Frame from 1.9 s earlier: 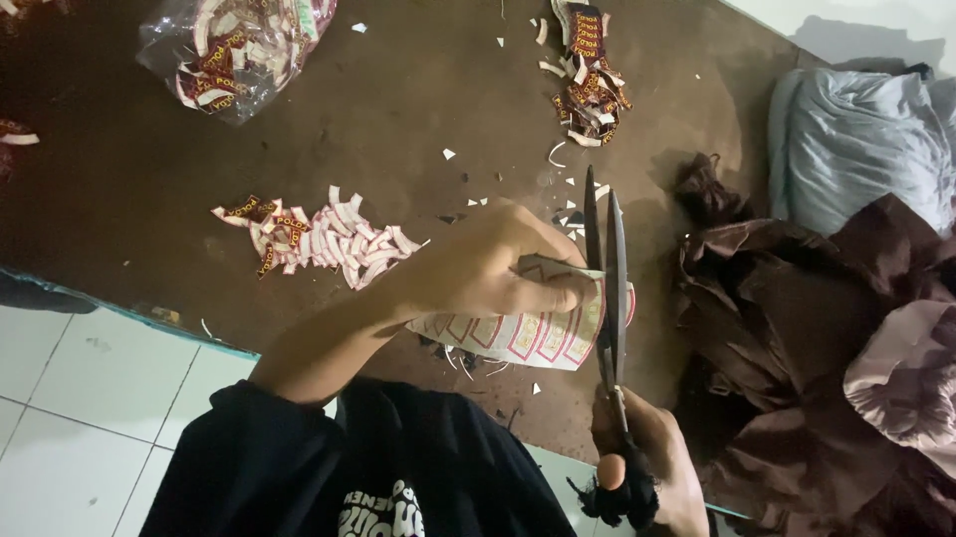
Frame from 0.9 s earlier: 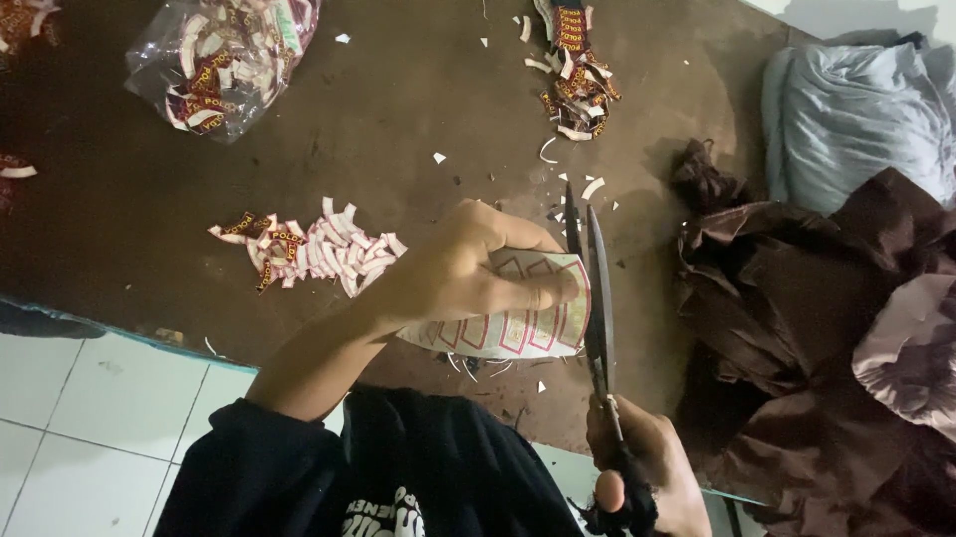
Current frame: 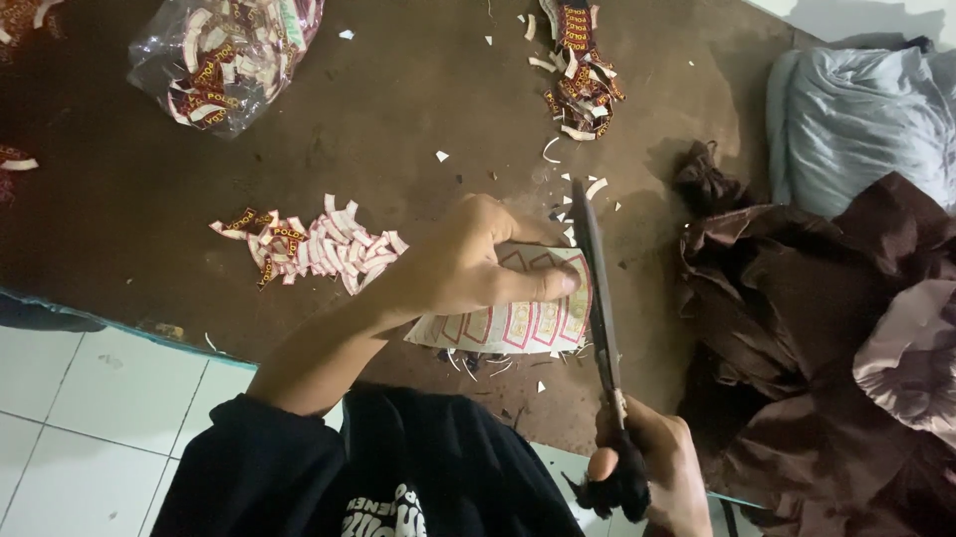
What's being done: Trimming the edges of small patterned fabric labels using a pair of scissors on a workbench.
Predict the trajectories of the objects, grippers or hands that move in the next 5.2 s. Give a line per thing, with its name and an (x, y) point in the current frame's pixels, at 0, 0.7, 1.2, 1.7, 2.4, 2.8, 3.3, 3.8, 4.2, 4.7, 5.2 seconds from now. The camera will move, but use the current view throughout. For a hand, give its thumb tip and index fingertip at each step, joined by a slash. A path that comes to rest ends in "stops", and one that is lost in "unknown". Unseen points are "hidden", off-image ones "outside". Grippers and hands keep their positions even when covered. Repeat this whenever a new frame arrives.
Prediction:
large black-handled scissors: (608, 370) (704, 288) (584, 368) (581, 368) (593, 368) (600, 372) (597, 361) (600, 363) stops
strip of red-outlined fabric labels: (515, 313) (536, 325) (505, 265) (507, 274) (505, 278) (502, 279) (514, 297) (509, 298) (510, 303) stops
left hand: (570, 283)/(585, 278) (558, 334)/(576, 310) (519, 243)/(526, 241) (530, 258)/(542, 208) (525, 267)/(522, 250) (539, 262)/(520, 270) (546, 288)/(469, 276) (553, 294)/(534, 287) (560, 279)/(527, 286) (570, 283)/(504, 281) (552, 276)/(539, 291)
right hand: (601, 459)/(616, 456) (604, 337)/(619, 360) (587, 455)/(580, 460) (579, 459)/(593, 459) (579, 450)/(607, 459) (581, 449)/(612, 461) (589, 453)/(611, 449) (588, 450)/(611, 451) (588, 453)/(612, 448) (591, 447)/(609, 446) (589, 445)/(619, 447)

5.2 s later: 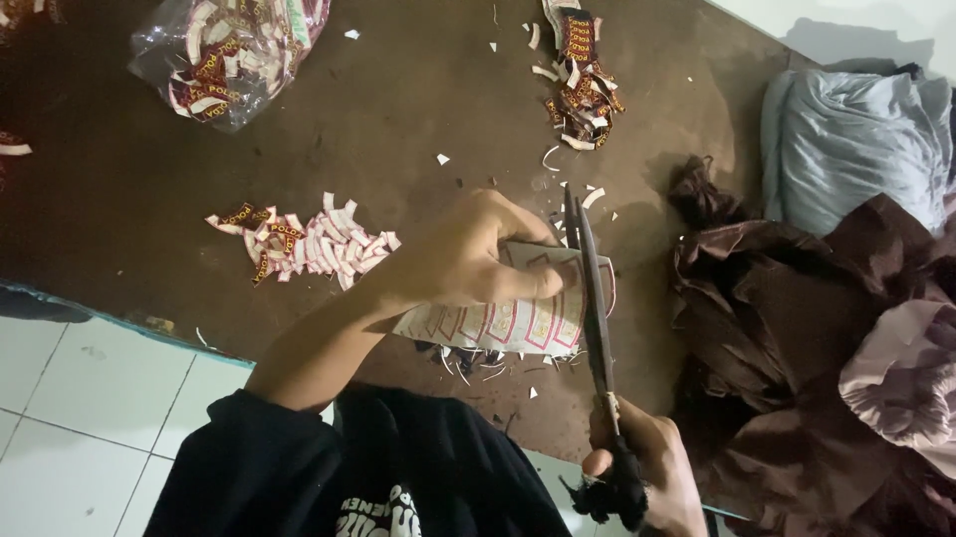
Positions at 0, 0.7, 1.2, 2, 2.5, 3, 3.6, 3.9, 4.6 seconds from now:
large black-handled scissors: (603, 373) (598, 368) (600, 374) (592, 371) (611, 363) (602, 374) (663, 332) (696, 292) (696, 294)
strip of red-outlined fabric labels: (515, 315) (512, 322) (496, 324) (498, 330) (506, 320) (511, 311) (536, 320) (546, 335) (548, 329)
left hand: (558, 285)/(544, 299) (562, 305)/(537, 308) (559, 302)/(572, 295) (548, 312)/(509, 312) (567, 296)/(566, 310) (567, 287)/(573, 278) (571, 289)/(590, 266) (610, 299)/(610, 315) (554, 345)/(559, 320)
right hand: (587, 455)/(614, 457) (597, 466)/(614, 453) (578, 451)/(625, 457) (593, 476)/(604, 452) (603, 463)/(612, 459) (603, 478)/(615, 465) (624, 414)/(603, 393) (606, 352)/(615, 377) (606, 349)/(612, 363)

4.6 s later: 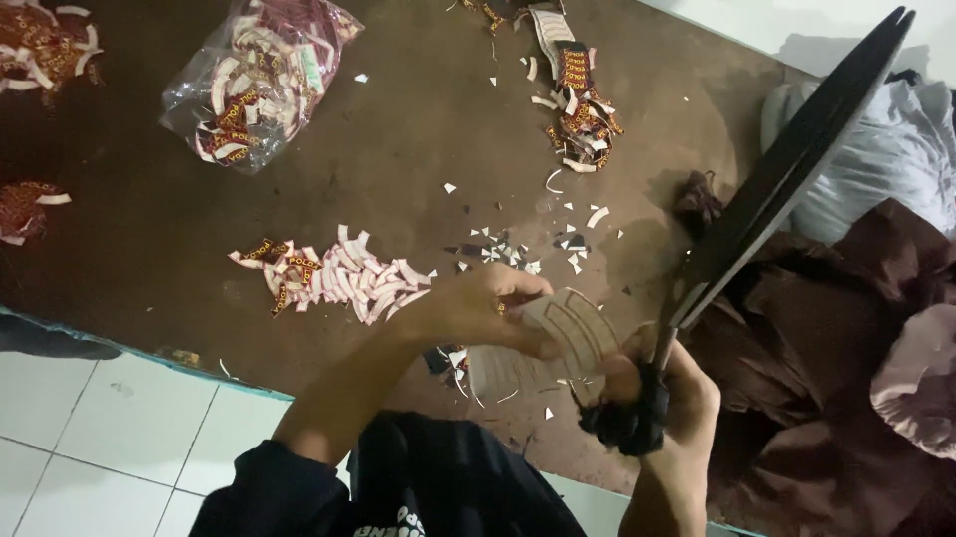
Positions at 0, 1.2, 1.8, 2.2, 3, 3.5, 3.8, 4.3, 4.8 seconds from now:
large black-handled scissors: (687, 303) (654, 292) (614, 359) (581, 387) (580, 383) stops
strip of red-outlined fabric labels: (550, 343) (532, 320) (497, 264) (501, 273) (509, 287) stops
left hand: (556, 358)/(561, 334) (542, 345)/(551, 342) (515, 261)/(474, 298) (529, 271)/(462, 297) (529, 290)/(515, 306) (530, 288)/(513, 306) (527, 286)/(490, 313) (535, 284)/(466, 308) (534, 285)/(481, 312)
right hand: (605, 359)/(613, 373) (580, 349)/(585, 356) (602, 437)/(578, 410) (588, 470)/(569, 456) (590, 479)/(588, 468) (589, 476)/(590, 469) (589, 475)/(598, 470) (589, 482)/(600, 471) (585, 472)/(598, 467)

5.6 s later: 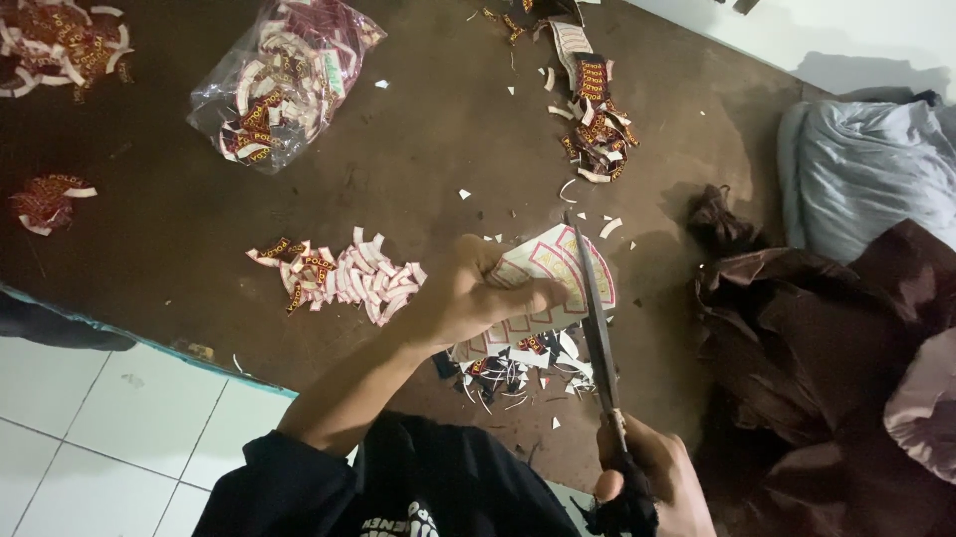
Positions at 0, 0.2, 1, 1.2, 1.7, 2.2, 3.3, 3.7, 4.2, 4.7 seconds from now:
strip of red-outlined fabric labels: (538, 301) (539, 297) (547, 304) (548, 303) (548, 306) (541, 313) (538, 325) (538, 331) (537, 332) (534, 345)
left hand: (553, 304)/(574, 269) (557, 300)/(566, 299) (568, 311)/(567, 316) (565, 305)/(566, 315) (568, 303)/(525, 320) (564, 309)/(530, 325) (555, 308)/(554, 311) (560, 315)/(523, 324) (557, 316)/(553, 318) (559, 331)/(539, 338)
right hand: (600, 469)/(625, 480) (605, 469)/(619, 476) (615, 484)/(629, 472) (611, 471)/(626, 469) (605, 464)/(629, 470) (616, 480)/(636, 473) (620, 477)/(643, 478) (620, 481)/(630, 472) (615, 472)/(636, 477) (622, 486)/(628, 477)

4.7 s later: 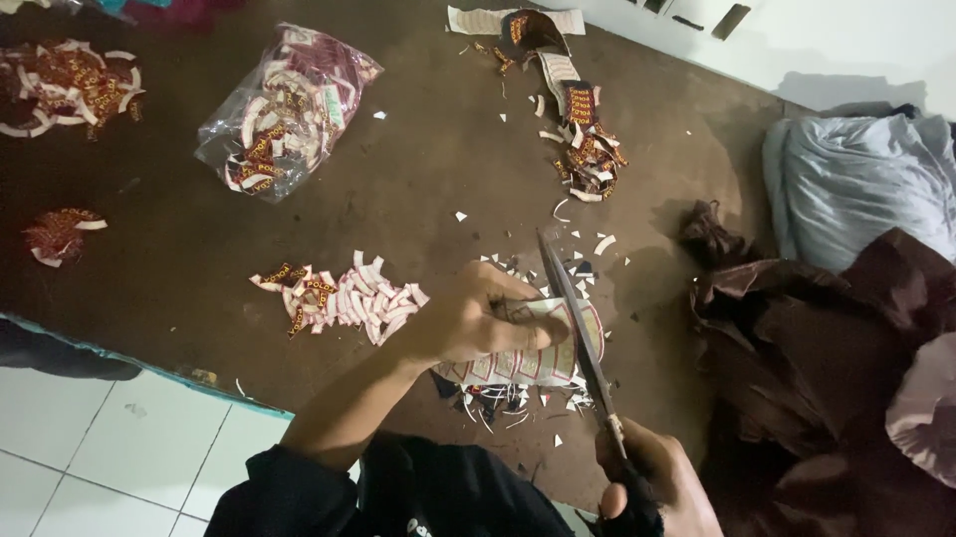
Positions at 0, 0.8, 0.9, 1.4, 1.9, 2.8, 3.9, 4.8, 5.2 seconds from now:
large black-handled scissors: (602, 400) (597, 398) (597, 396) (600, 400) (629, 374) (609, 394) (594, 396) (595, 387) (595, 383)
strip of red-outlined fabric labels: (523, 355) (518, 359) (518, 360) (516, 361) (526, 366) (530, 303) (531, 304) (525, 299) (525, 296)
left hand: (546, 340)/(528, 348) (544, 342)/(558, 332) (541, 338)/(552, 341) (547, 344)/(555, 347) (571, 354)/(590, 352) (549, 290)/(498, 312) (549, 291)/(493, 310) (541, 291)/(502, 309) (541, 288)/(491, 301)
right hand: (609, 487)/(620, 483) (607, 492)/(614, 478) (604, 486)/(610, 476) (591, 475)/(624, 485) (602, 430)/(580, 423) (621, 487)/(598, 473) (601, 483)/(610, 482) (601, 476)/(618, 473) (597, 466)/(616, 469)

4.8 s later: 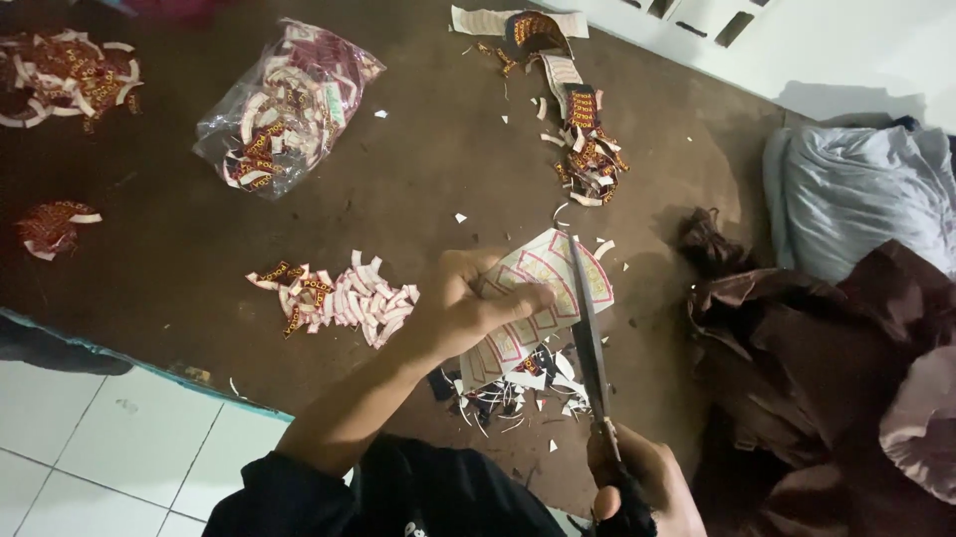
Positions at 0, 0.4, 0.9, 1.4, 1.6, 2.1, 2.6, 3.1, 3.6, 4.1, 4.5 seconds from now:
strip of red-outlined fabric labels: (530, 310) (530, 307) (530, 308) (528, 316) (533, 329) (532, 331) (534, 342) (536, 338) (536, 339) (532, 343) (528, 347)
left hand: (547, 303)/(506, 319) (546, 299)/(495, 311) (548, 299)/(506, 314) (545, 304)/(498, 323) (548, 324)/(559, 316) (549, 327)/(540, 327) (551, 334)/(548, 331) (559, 326)/(563, 328) (557, 331)/(551, 335) (552, 329)/(535, 337) (545, 323)/(551, 328)

